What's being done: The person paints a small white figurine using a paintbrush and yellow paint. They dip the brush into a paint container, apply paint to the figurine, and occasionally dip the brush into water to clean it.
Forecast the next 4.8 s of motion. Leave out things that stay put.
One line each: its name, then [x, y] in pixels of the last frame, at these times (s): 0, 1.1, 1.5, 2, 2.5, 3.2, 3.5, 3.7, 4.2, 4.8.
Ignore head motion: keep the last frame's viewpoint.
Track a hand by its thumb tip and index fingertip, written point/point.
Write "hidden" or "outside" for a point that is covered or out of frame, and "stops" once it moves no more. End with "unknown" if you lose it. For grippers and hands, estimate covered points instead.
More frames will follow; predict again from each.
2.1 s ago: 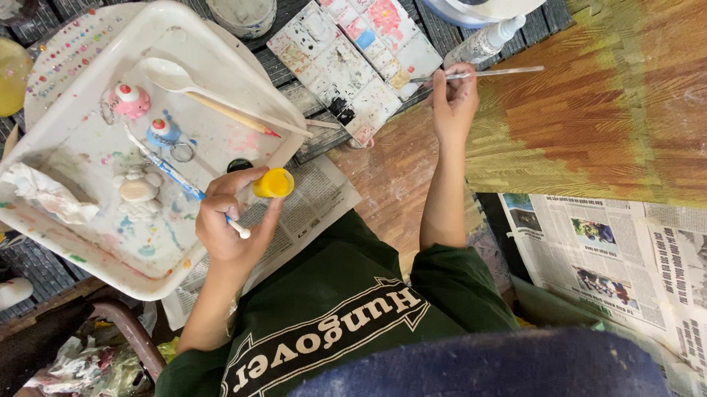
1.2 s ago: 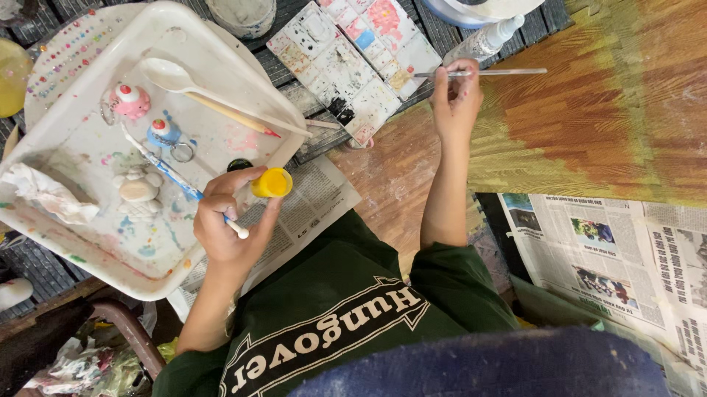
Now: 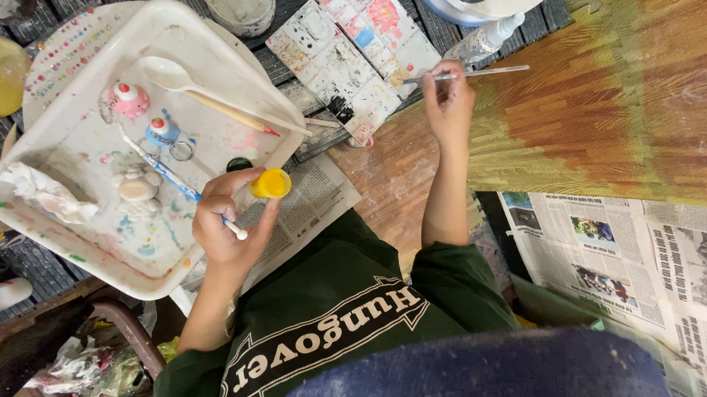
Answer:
thin clear-handled paintbrush: [464, 74] [471, 79] [463, 83] [469, 85] [470, 85] [312, 166] [253, 161] [258, 164] [233, 198] [227, 198]
blue and white paintbrush: [178, 183] [177, 182] [177, 182] [174, 186] [170, 190] [94, 250] [65, 282] [64, 291] [54, 298] [55, 296]
small yellow paint pot: [271, 184] [268, 182] [268, 183] [267, 186] [264, 187] [199, 212] [176, 234] [172, 241] [159, 254] [156, 254]
black paint pot lid: [239, 165] [239, 165] [239, 165] [239, 165] [239, 165] [239, 165] [231, 179] [213, 183] [170, 237] [166, 243]
left hand: [279, 192]/[232, 206] [279, 189]/[231, 205] [279, 190]/[232, 206] [276, 193]/[228, 207] [274, 194]/[225, 211] [212, 217]/[164, 248] [193, 237]/[144, 271] [189, 242]/[139, 275] [187, 249]/[135, 283] [180, 253]/[134, 287]
right hand: [427, 75]/[435, 74] [436, 74]/[443, 75] [430, 78]/[433, 78] [435, 78]/[443, 78] [439, 74]/[446, 74] [280, 159]/[290, 141] [235, 187]/[233, 153] [233, 188]/[240, 161] [203, 236]/[216, 199] [207, 243]/[206, 201]

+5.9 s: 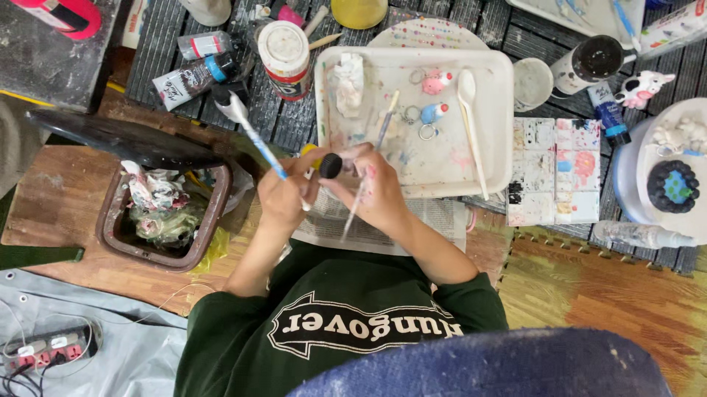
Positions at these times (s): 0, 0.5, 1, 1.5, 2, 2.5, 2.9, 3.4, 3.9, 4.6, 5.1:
thin clear-handled paintbrush: [369, 168] [416, 164] [466, 168] [472, 175] [486, 182] [471, 180] [448, 169] [447, 175] [450, 179] [449, 181] [442, 178]
blue and white paintbrush: [268, 157] [247, 116] [243, 87] [286, 38] [294, 41] [309, 49] stops
small yellow paint pot: [315, 158] [295, 134] [292, 125] stops
black paint pot lid: [330, 165] [294, 123] [291, 118] stops
left hand: [319, 167]/[300, 185] [304, 135]/[284, 114] [276, 135]/[274, 120] [287, 87]/[284, 83] [290, 93]/[285, 78] [323, 127]/[302, 92] [380, 147]/[369, 121] [377, 146]/[368, 117] stops
right hand: [321, 181]/[351, 163] [378, 155]/[405, 151] [444, 152]/[455, 153] [450, 161]/[459, 165] [495, 169]/[490, 163] [457, 163]/[468, 161] [425, 155]/[427, 150] [429, 159]/[428, 153] [431, 162]/[430, 155] [429, 161]/[429, 157] [424, 160]/[424, 157]

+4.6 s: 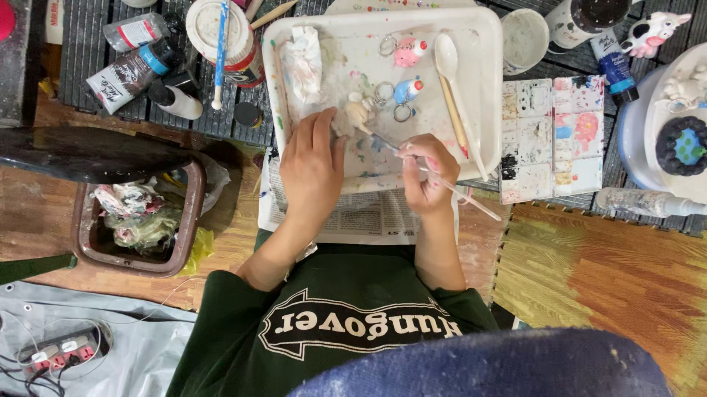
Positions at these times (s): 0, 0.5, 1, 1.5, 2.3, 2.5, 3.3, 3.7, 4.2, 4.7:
thin clear-handled paintbrush: [429, 172] [421, 170] [417, 172] [427, 172] [411, 177] [410, 172] [449, 163] [425, 177] [422, 171] [429, 172]
left hand: [342, 138]/[330, 108] [342, 139]/[331, 109] [342, 140]/[331, 110] [341, 139]/[330, 109] [343, 139]/[331, 110] [342, 139]/[331, 110] [343, 140]/[335, 111] [354, 147]/[333, 122] stops
right hand: [406, 150]/[404, 147] [400, 151]/[398, 149] [398, 153]/[396, 152] [405, 153]/[401, 149] [395, 152]/[392, 151] [396, 153]/[396, 151] [424, 148]/[431, 146] [392, 154]/[404, 152] [392, 146]/[397, 144] [404, 151]/[407, 149]

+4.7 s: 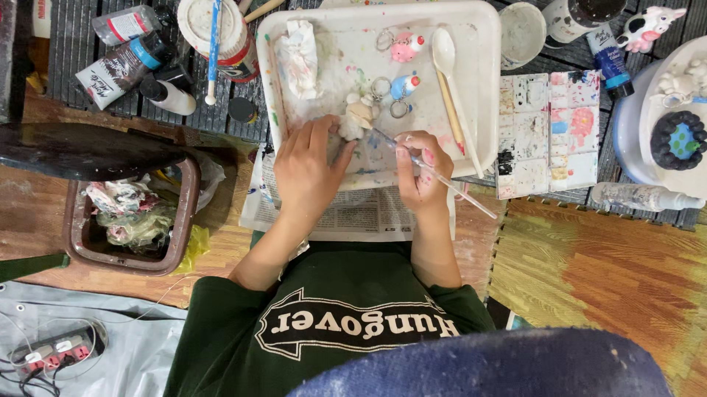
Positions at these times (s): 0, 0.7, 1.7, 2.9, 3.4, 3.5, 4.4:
thin clear-handled paintbrush: [428, 169] [430, 177] [429, 178] [430, 183] [426, 179] [426, 180] [473, 173]
left hand: [352, 143]/[331, 119] [353, 145]/[332, 121] [353, 145]/[338, 129] [352, 146]/[338, 130] [351, 146]/[338, 130] [351, 145]/[337, 130] [362, 148]/[347, 133]
right hand: [402, 147]/[405, 146] [402, 152]/[407, 146] [405, 153]/[405, 149] [401, 159]/[408, 155] [394, 155]/[401, 150] [397, 155]/[403, 151] [457, 157]/[458, 156]

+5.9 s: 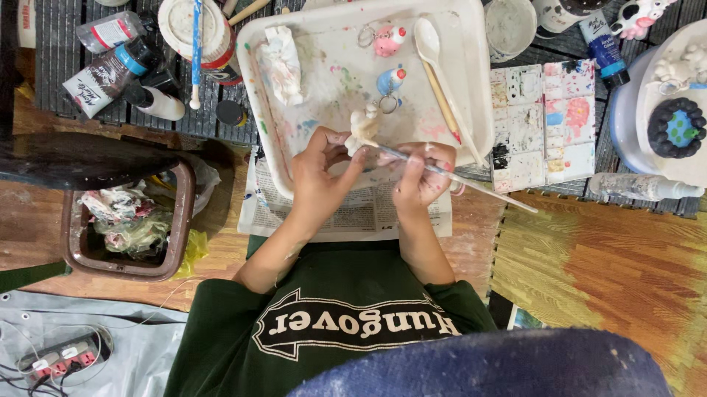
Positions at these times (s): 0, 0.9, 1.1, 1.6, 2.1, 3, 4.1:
thin clear-handled paintbrush: [451, 175] [457, 176] [462, 175] [456, 175] [454, 171] [440, 192] [443, 188]
right hand: [418, 155]/[423, 150] [418, 150]/[425, 145] [434, 153]/[438, 148] [430, 157]/[434, 153] [419, 151]/[424, 146] [404, 174]/[426, 160] [406, 161]/[422, 157]

